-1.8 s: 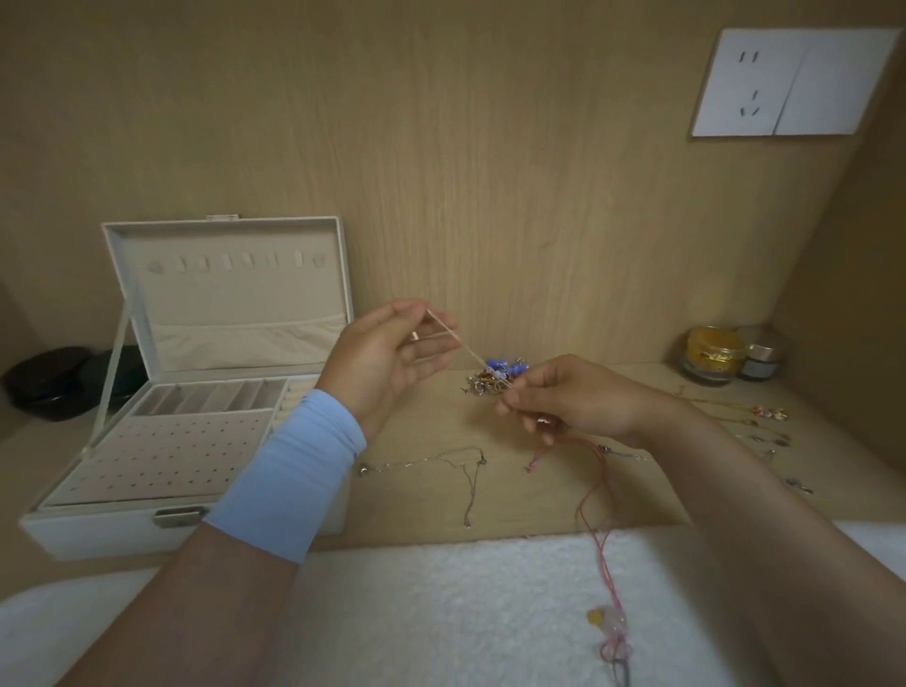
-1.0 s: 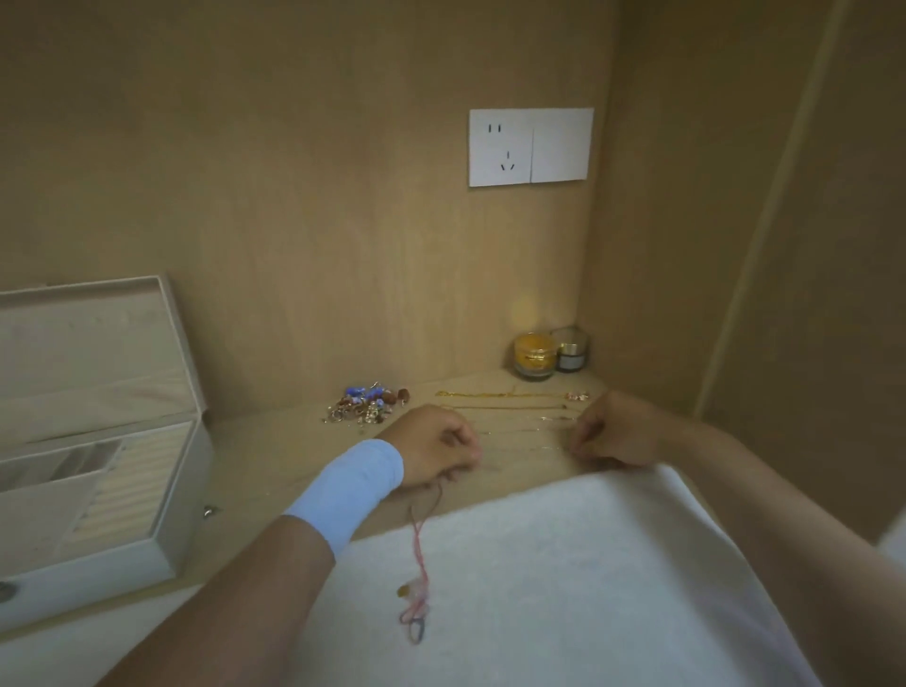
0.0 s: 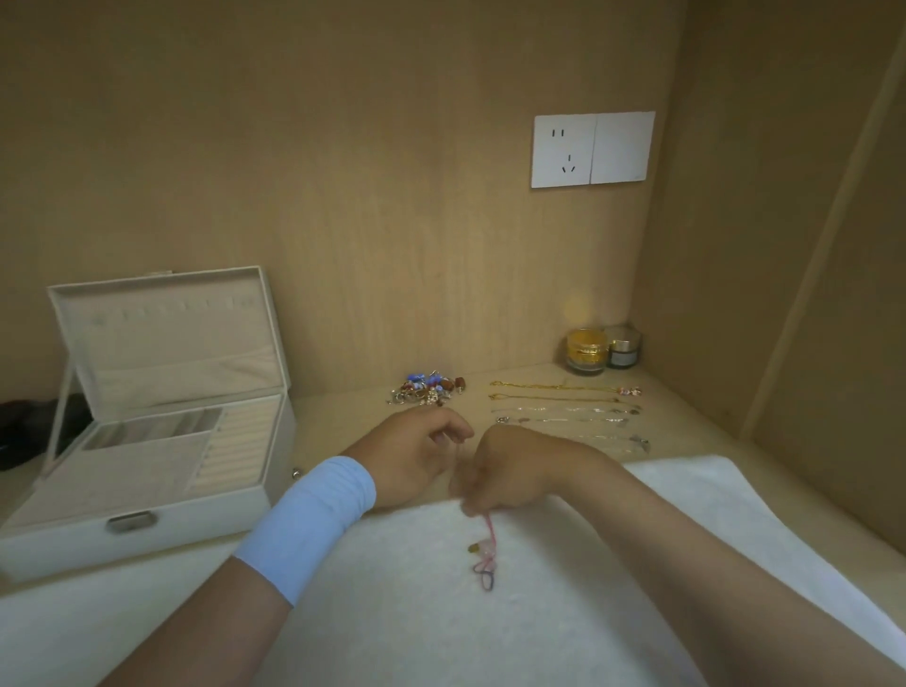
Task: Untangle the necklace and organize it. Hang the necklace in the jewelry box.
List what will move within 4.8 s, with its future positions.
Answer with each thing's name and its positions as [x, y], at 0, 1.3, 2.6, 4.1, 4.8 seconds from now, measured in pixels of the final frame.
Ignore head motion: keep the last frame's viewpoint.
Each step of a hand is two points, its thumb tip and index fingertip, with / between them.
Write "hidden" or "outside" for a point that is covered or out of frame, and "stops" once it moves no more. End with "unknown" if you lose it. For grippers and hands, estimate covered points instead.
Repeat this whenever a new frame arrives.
white jewelry box: [163, 422] [163, 422] [163, 422] [163, 422] [232, 418]
pink cord necklace: [488, 535] [367, 414] [276, 372] stops
silver necklace with round pendant: [379, 468] [379, 468] [396, 467] [181, 385] [228, 370]
left hand: [441, 454]/[472, 438] [340, 401]/[333, 411] [394, 461]/[385, 459] [184, 297]/[198, 309] [237, 299]/[249, 309]
right hand: [464, 508]/[493, 502] [413, 412]/[432, 429] [393, 449]/[391, 449] [215, 466]/[238, 463] [305, 494]/[328, 457]

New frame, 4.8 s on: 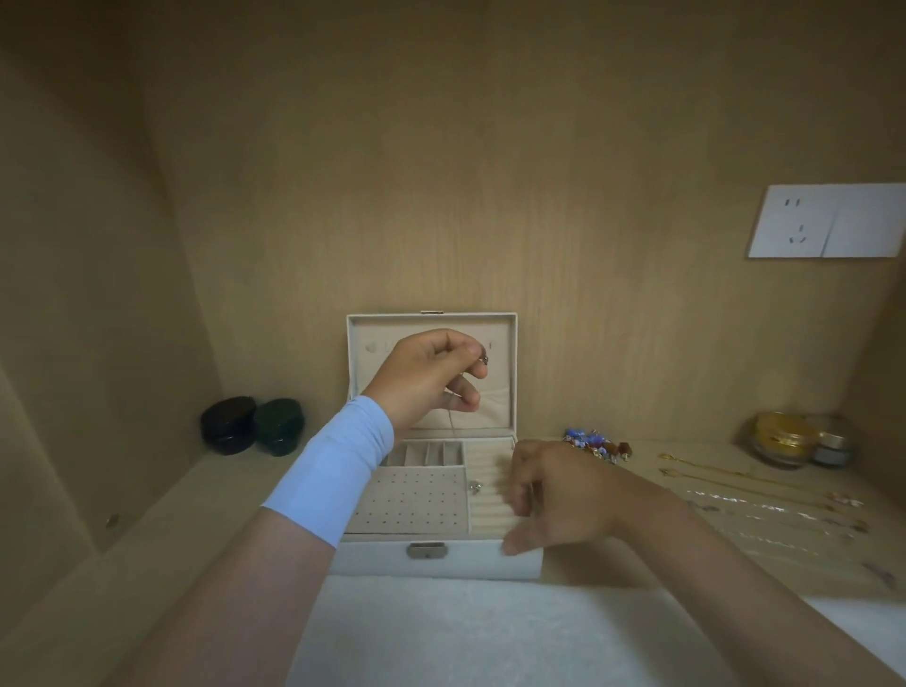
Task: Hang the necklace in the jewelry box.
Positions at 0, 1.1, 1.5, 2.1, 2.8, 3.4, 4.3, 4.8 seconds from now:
white jewelry box: [433, 453] [462, 444] stops
silver necklace with round pendant: [453, 414] [492, 393] [485, 395] [492, 375] [498, 367] [513, 369] [506, 369] [508, 389]
left hand: [474, 350]/[484, 361] [492, 392]/[493, 382] [486, 367]/[488, 373] [475, 367]/[484, 381] [471, 350]/[474, 367] [504, 356]/[506, 371] [498, 379]/[501, 393] [500, 405]/[511, 408]
right hand: [507, 548]/[525, 513] [499, 361]/[492, 351] [488, 378]/[475, 370] [502, 363]/[510, 386] [520, 368]/[521, 378] [519, 359]/[522, 372] [524, 375]/[523, 386] [505, 392]/[499, 400]

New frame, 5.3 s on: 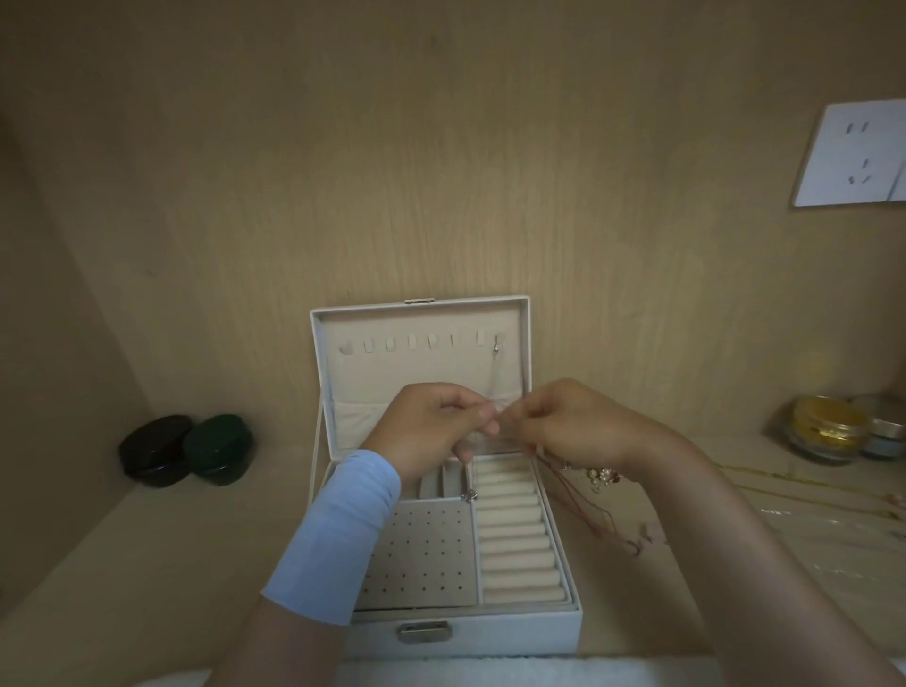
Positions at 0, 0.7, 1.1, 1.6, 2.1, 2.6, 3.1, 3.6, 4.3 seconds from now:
thin pale chain necklace: [828, 571] [828, 571] [828, 571] [828, 571] [828, 571] [828, 571] [783, 591] [798, 526] [578, 425]
silver necklace with round pendant: [495, 405] [497, 373] [495, 380] [491, 380] [498, 358] stops
left hand: [490, 408]/[494, 415] [466, 401]/[465, 384] [473, 410]/[468, 401] [484, 413]/[475, 405] [482, 410]/[476, 388] [657, 462]/[661, 455] [736, 568]/[738, 565] [729, 499]/[742, 512] [499, 312]/[529, 344]
right hand: [500, 422]/[501, 436] [499, 347]/[499, 359] [502, 366]/[496, 378] [500, 345]/[500, 356] [503, 409]/[488, 402] [704, 486]/[689, 485] [752, 592]/[739, 574] [744, 529]/[752, 539] [507, 339]/[513, 360]

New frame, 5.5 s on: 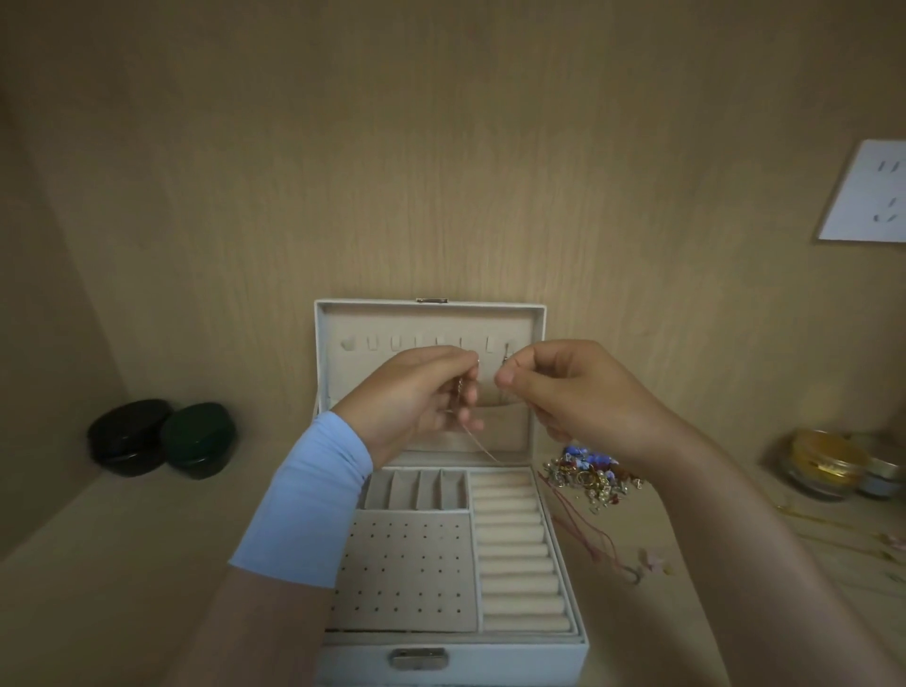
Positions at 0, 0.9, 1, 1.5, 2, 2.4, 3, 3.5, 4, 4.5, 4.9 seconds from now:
thin pale chain necklace: [476, 432] [488, 350] [488, 352] [485, 377] [496, 376] [489, 391] [481, 382] [484, 375] [486, 364] stops
silver necklace with ornate pendant: [743, 578] [743, 578] [743, 578] [743, 578] [743, 578] [743, 578] [743, 578] [743, 578] [743, 578] [743, 578] [620, 546]
left hand: [477, 358]/[480, 379] [473, 339]/[461, 371] [470, 344]/[456, 376] [489, 384]/[498, 399] [512, 415]/[532, 409] [500, 398]/[505, 400] [471, 407]/[470, 400] [465, 422]/[462, 422] [544, 413]/[543, 410] [722, 544]/[731, 556] [722, 564]/[715, 570]
right hand: [502, 371]/[501, 389] [512, 332]/[507, 342] [511, 339]/[508, 345] [481, 413]/[472, 423] [507, 382]/[506, 395] [507, 429]/[493, 436] [488, 370]/[489, 385] [478, 403]/[469, 401] [582, 411]/[571, 403] [743, 586]/[740, 567] [760, 595]/[754, 583]

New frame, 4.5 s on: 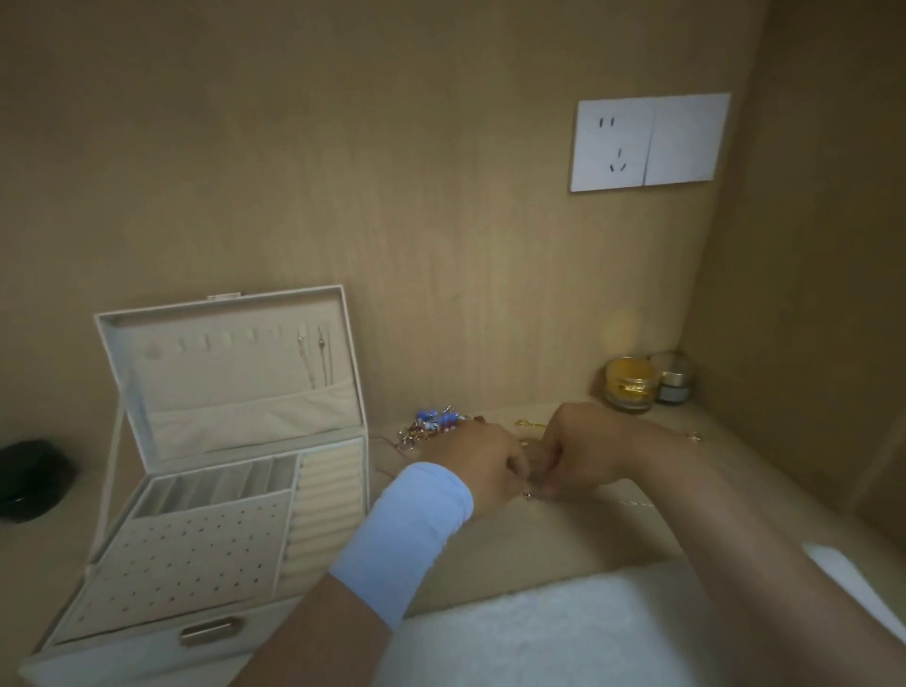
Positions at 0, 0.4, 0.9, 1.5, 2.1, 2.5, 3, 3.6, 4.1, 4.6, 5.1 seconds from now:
silver necklace with ornate pendant: [587, 497] [527, 494] [508, 451] [323, 354] [338, 423] [332, 414] [317, 388] [303, 334] [305, 370] [299, 381] [297, 381]
left hand: [516, 469]/[529, 477] [529, 486]/[528, 493] [473, 403]/[485, 413] [229, 292]/[238, 305] [232, 340]/[243, 349] [241, 351]/[241, 376] [249, 355]/[251, 375] [239, 326]/[233, 351] [260, 366]/[256, 388] [258, 382]/[272, 384] [283, 387]/[285, 395]
right hand: [539, 500]/[542, 485] [556, 504]/[558, 495] [520, 456]/[525, 468] [295, 332]/[280, 353] [257, 359]/[250, 373] [279, 375]/[273, 400] [273, 383]/[269, 391] [279, 309]/[283, 318] [284, 374]/[278, 386] [267, 394]/[271, 412] [293, 382]/[287, 393]

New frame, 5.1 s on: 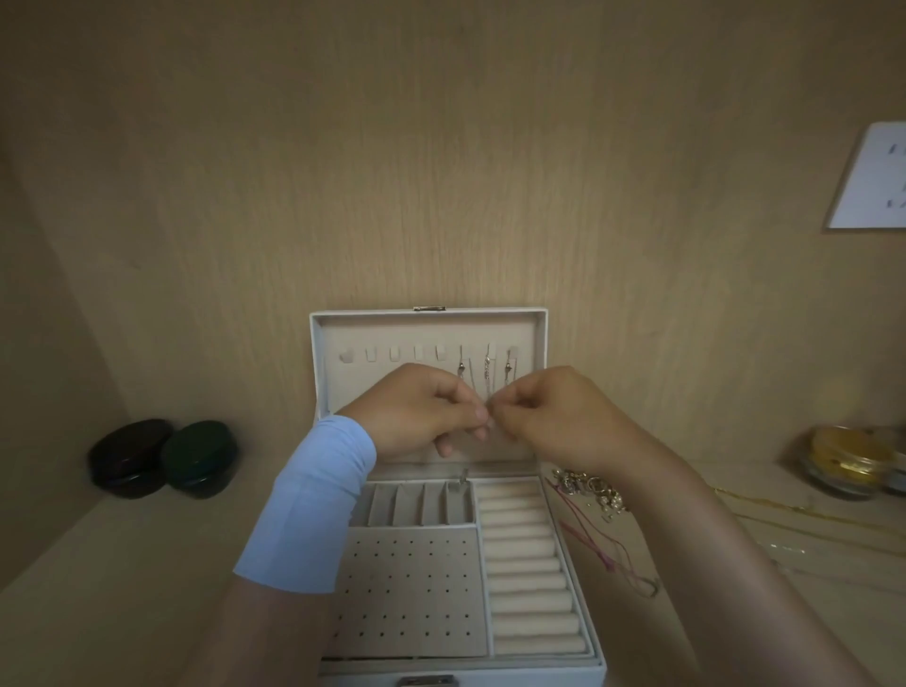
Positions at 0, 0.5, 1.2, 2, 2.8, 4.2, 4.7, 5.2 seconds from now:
silver necklace with ornate pendant: [470, 402] [464, 394] [462, 388] [463, 381] stops
shiny silver chain necklace: [807, 561] [807, 561] [807, 561] [807, 561] [766, 548] [444, 499] [473, 507] [430, 461]
left hand: [483, 412]/[485, 422] [451, 411]/[455, 412] [450, 438]/[452, 429] [706, 525]/[703, 519] [748, 541]/[754, 547] [375, 472]/[377, 496] [463, 443]/[488, 436] [397, 399]/[394, 420]
right hand: [492, 409]/[483, 419] [478, 400]/[476, 412] [457, 413]/[444, 413] [739, 516]/[729, 516] [767, 544]/[772, 549] [488, 494]/[490, 497] [458, 425]/[472, 453] [483, 430]/[492, 459]

